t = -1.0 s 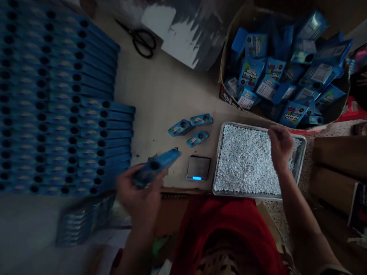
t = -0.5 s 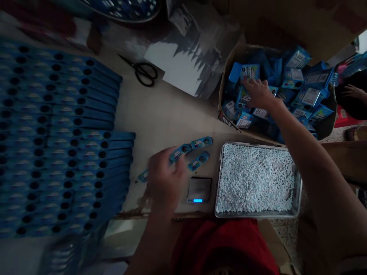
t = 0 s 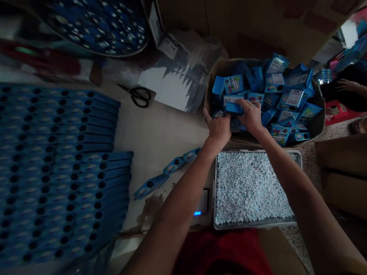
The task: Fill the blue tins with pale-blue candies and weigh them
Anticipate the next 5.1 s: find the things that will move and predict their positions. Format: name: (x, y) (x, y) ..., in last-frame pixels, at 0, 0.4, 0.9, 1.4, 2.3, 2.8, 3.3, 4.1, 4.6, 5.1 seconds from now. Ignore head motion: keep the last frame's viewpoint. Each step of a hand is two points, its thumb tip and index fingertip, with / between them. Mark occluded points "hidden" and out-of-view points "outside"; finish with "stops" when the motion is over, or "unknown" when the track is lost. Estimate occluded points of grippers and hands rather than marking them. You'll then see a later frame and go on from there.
blue candy tin: hidden (219, 142) (224, 174) (236, 194) (220, 209) (232, 192) (242, 178) (234, 187) (239, 161) (255, 179)
blue candy tin: (235, 108) (264, 138) (251, 189) (239, 206) (222, 222) (238, 202) (251, 187) (239, 196) (239, 169) (256, 190)
handful of pale-blue candies: hidden hidden hidden hidden hidden hidden (263, 188) (254, 196) hidden hidden
left hand: (226, 128)/(230, 122) (225, 149)/(213, 139) (228, 181)/(218, 165) (247, 215)/(229, 190) (226, 223)/(219, 205) unknown
right hand: (237, 113)/(235, 102) (266, 138)/(265, 137) (252, 180)/(252, 180) (239, 196)/(244, 203) (259, 201)/(256, 200) (257, 193)/(260, 181) (268, 183)/(265, 181) (270, 199)/(257, 197) unknown

